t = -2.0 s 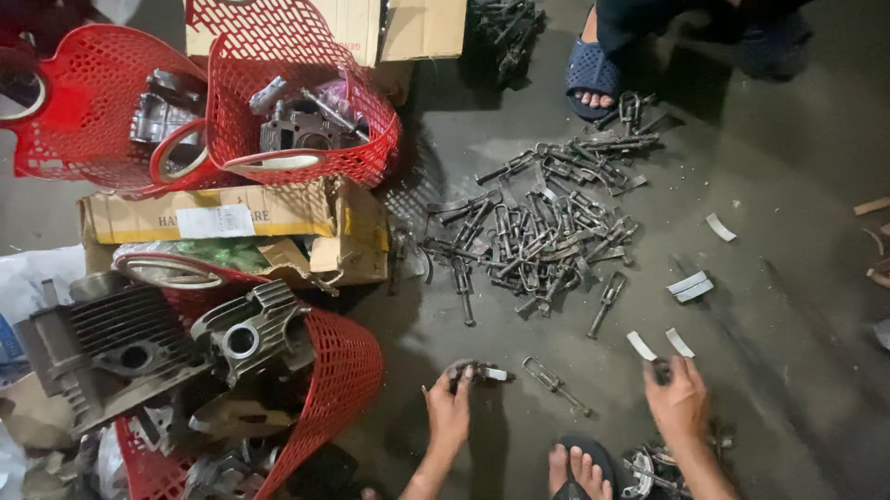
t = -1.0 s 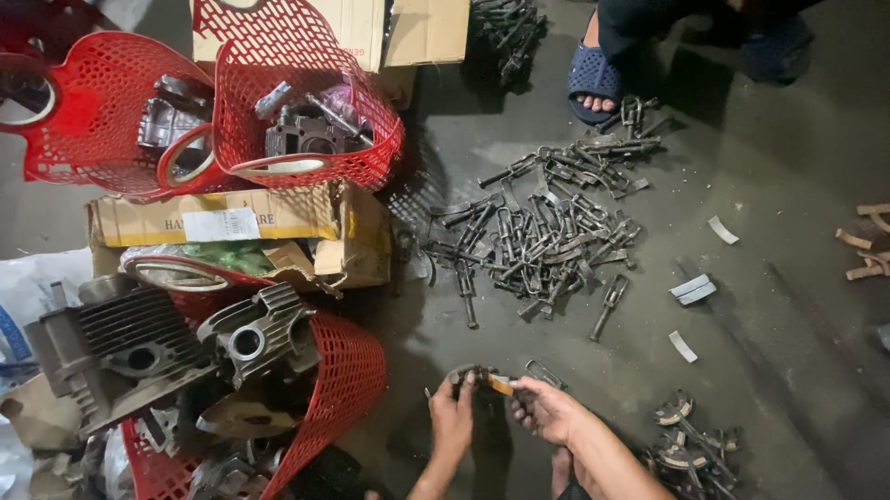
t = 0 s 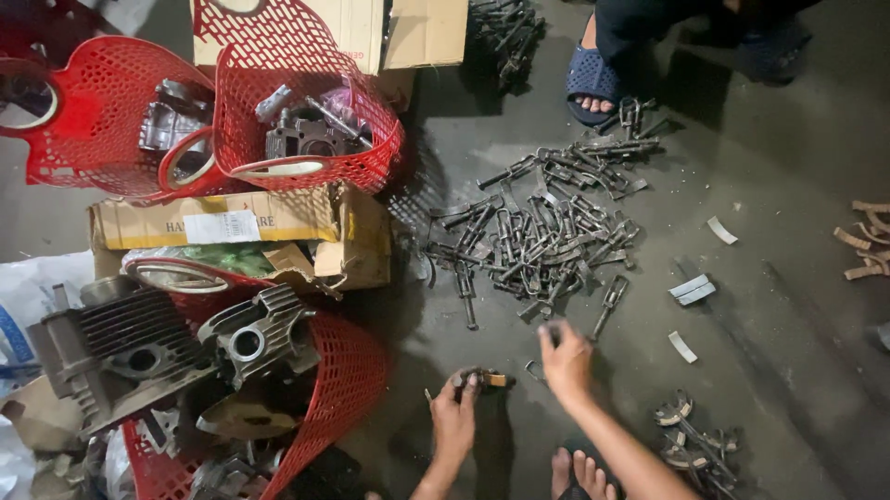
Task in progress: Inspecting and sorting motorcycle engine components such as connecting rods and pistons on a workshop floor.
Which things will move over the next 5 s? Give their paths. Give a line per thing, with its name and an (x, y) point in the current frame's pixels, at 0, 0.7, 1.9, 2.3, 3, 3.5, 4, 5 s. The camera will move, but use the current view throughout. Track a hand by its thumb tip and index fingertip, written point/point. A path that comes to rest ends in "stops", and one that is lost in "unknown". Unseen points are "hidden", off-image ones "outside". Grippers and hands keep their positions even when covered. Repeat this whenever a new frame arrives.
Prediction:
metal screw clamp with curved shoe: (480, 378) (478, 377) (481, 374) (483, 376) (486, 379) (504, 393) outside outside
curved dark metal backing plate: (553, 331) (574, 338) (495, 370) (494, 373) (486, 371) hidden hidden hidden
left hand: (473, 379)/(474, 372) (472, 376)/(472, 369) (479, 375)/(474, 368) (483, 377)/(477, 359) (486, 382)/(450, 363) (495, 389)/(479, 362) outside/(482, 484) outside
right hand: (541, 327)/(550, 327) (574, 346)/(591, 339) (512, 390)/(499, 367) (511, 393)/(502, 364) (498, 394)/(492, 370) (522, 410)/(530, 402) (497, 499)/(500, 494) outside

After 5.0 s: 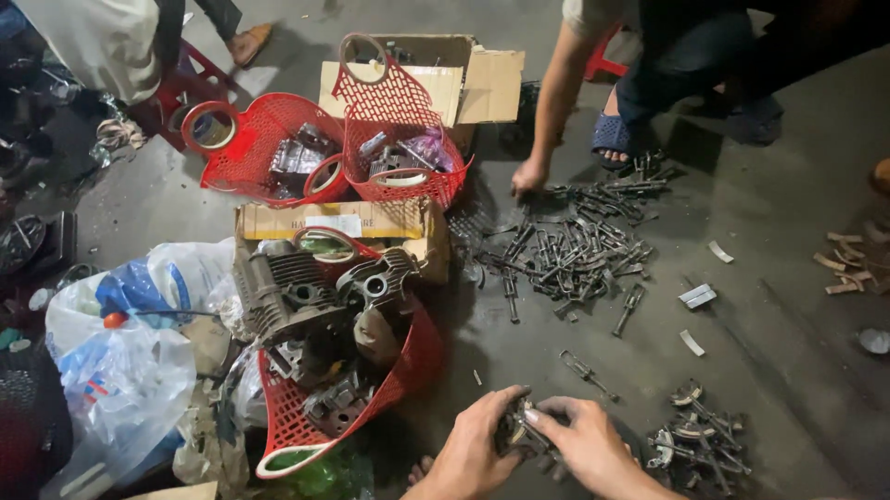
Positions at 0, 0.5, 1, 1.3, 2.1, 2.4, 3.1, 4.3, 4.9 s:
metal screw clamp with curved shoe: (530, 433) (531, 428) (528, 426) (523, 415) (506, 401) (501, 393) (505, 389) (520, 408) (526, 409)
curved friction lining strip: hidden hidden hidden (517, 405) (493, 384) (491, 386) (494, 386) (507, 403) (512, 411)
left hand: (523, 450)/(523, 389) (518, 447)/(516, 377) (519, 442)/(520, 388) (518, 430)/(520, 380) (496, 404)/(485, 352) (495, 403)/(487, 354) (497, 403)/(487, 357) (503, 421)/(509, 375) (514, 432)/(522, 382)
right hand: (531, 416)/(531, 418) (532, 407)/(529, 416) (533, 412)/(533, 418) (528, 410)/(527, 405) (536, 432)/(548, 402) (540, 416)/(542, 411) (543, 407)/(539, 417) (530, 470)/(547, 419) (547, 482)/(571, 474)

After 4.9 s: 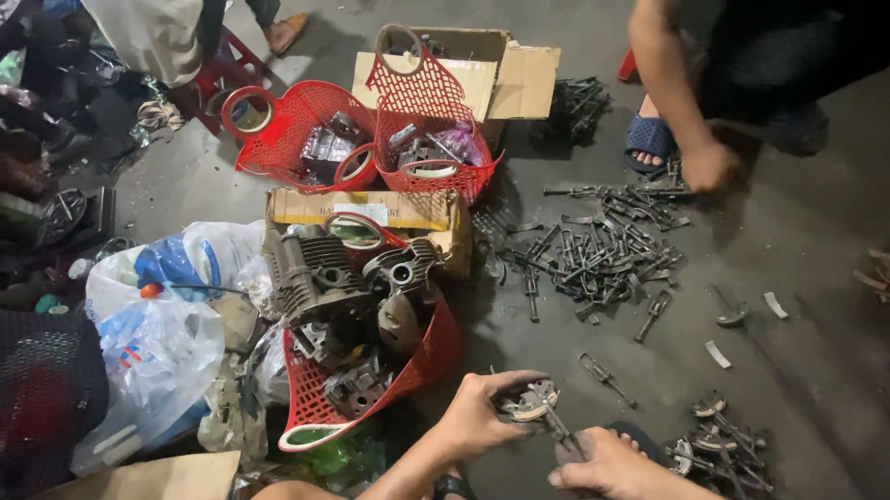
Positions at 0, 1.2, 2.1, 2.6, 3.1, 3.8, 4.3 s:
metal screw clamp with curved shoe: (544, 408) (514, 382) (503, 390) (510, 391) (509, 387) (517, 383) (513, 378)
long metal screw clamp: (606, 379) hidden (553, 399) (557, 400) (568, 390) (561, 406) (553, 410)
left hand: (533, 430)/(543, 381) (504, 390)/(496, 360) (503, 404)/(508, 387) (508, 409)/(521, 395) (513, 403)/(510, 387) (501, 387)/(501, 360) (496, 390)/(505, 344)
right hand: (562, 483)/(586, 477) (600, 392)/(604, 363) (540, 392)/(555, 375) (536, 380)/(559, 387) (554, 362)/(561, 372) (578, 367)/(566, 391) (567, 367)/(555, 368)

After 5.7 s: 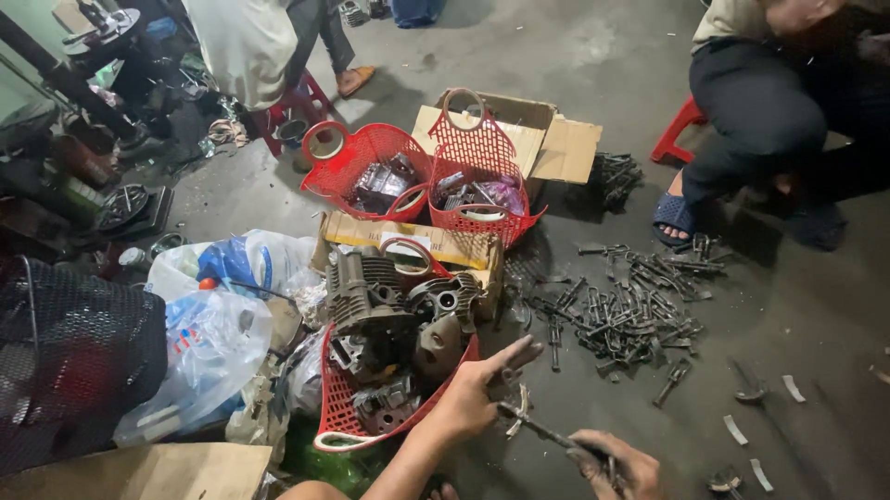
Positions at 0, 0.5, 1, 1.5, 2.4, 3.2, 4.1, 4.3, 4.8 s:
metal screw clamp with curved shoe: (535, 426) (560, 398) hidden hidden hidden hidden hidden hidden hidden
curved friction lining strip: (519, 412) (545, 388) hidden hidden hidden hidden hidden hidden hidden
long metal screw clamp: (605, 465) (629, 427) hidden hidden (616, 404) stops
metal screw clamp: hidden hidden hidden hidden (560, 372) (574, 378) stops
curved metal clutch shoe: (751, 394) (751, 394) (751, 394) (751, 394) (751, 394) (624, 406) (597, 394) stops
curved friction lining strip: (734, 429) (734, 429) (734, 429) (734, 429) (734, 429) (734, 429) (734, 429) (734, 429) (618, 404)
left hand: (506, 400)/(529, 334) (487, 418)/(514, 375) (494, 472)/(509, 435) (506, 478)/(513, 480) (564, 375)/(564, 375) (556, 365)/(564, 371) (577, 375)/(580, 370) stops
right hand: (580, 454)/(579, 439) (606, 430)/(608, 417) outside (604, 421)/(623, 409) (754, 375)/(739, 350) (649, 416)/(653, 401) (626, 407)/(632, 392) (701, 416)/(725, 409) (632, 407)/(629, 416)

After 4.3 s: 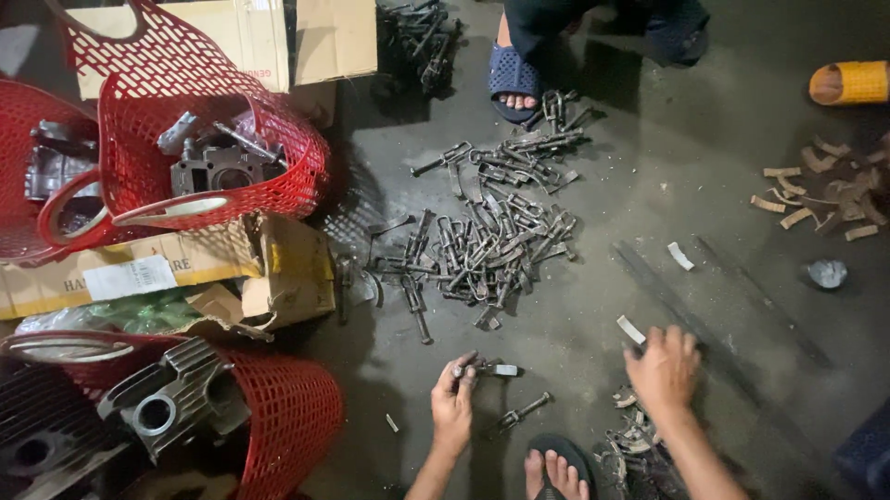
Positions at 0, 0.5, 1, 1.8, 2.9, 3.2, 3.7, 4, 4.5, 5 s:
metal screw clamp: (473, 368) (473, 368) (471, 370) (474, 371) (475, 371) (482, 373) (489, 374) (499, 375) (523, 398) outside
curved friction lining strip: (630, 329) (534, 364) (509, 373) (503, 372) hidden hidden hidden hidden (509, 377) hidden
curved dark metal backing plate: hidden hidden hidden (531, 345) (503, 366) (502, 370) (493, 368) (487, 367) hidden hidden
left hand: (472, 370)/(474, 357) (472, 369)/(474, 356) (472, 373)/(473, 359) (474, 373)/(474, 361) (479, 370)/(479, 356) (489, 372)/(486, 356) (496, 391)/(476, 339) (502, 378)/(463, 350) (511, 396)/(498, 363) outside
right hand: (627, 352)/(653, 336) (547, 378)/(547, 386) (527, 368)/(522, 380) (518, 342)/(530, 345) (530, 386)/(520, 359) (517, 389)/(509, 365) (497, 380)/(493, 361) (508, 387)/(507, 366) (544, 406)/(550, 387) outside/(474, 488)

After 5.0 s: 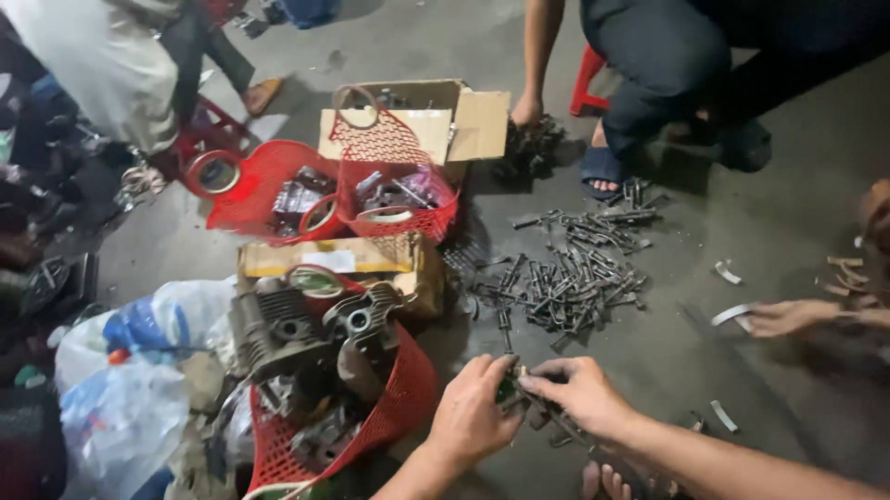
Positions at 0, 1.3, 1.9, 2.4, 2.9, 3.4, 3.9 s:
metal screw clamp: (540, 406) (511, 459) (503, 454) (513, 456) (499, 443) (491, 434) (482, 426)
curved metal clutch shoe: hidden (484, 440) (487, 439) (492, 442) (483, 433) (469, 416) (458, 407)
curved friction lining strip: hidden (493, 444) (495, 440) (500, 440) (493, 433) (478, 417) (466, 407)
left hand: (514, 411)/(509, 358) (485, 470)/(485, 412) (490, 465)/(486, 412) (491, 475)/(499, 408) (486, 458)/(483, 407) (472, 442)/(466, 389) (462, 434)/(453, 382)
right hand: (527, 379)/(528, 376) (506, 437)/(515, 427) (502, 436)/(505, 433) (510, 431)/(509, 434) (503, 432)/(506, 428) (506, 472)/(502, 423) (504, 454)/(510, 425)

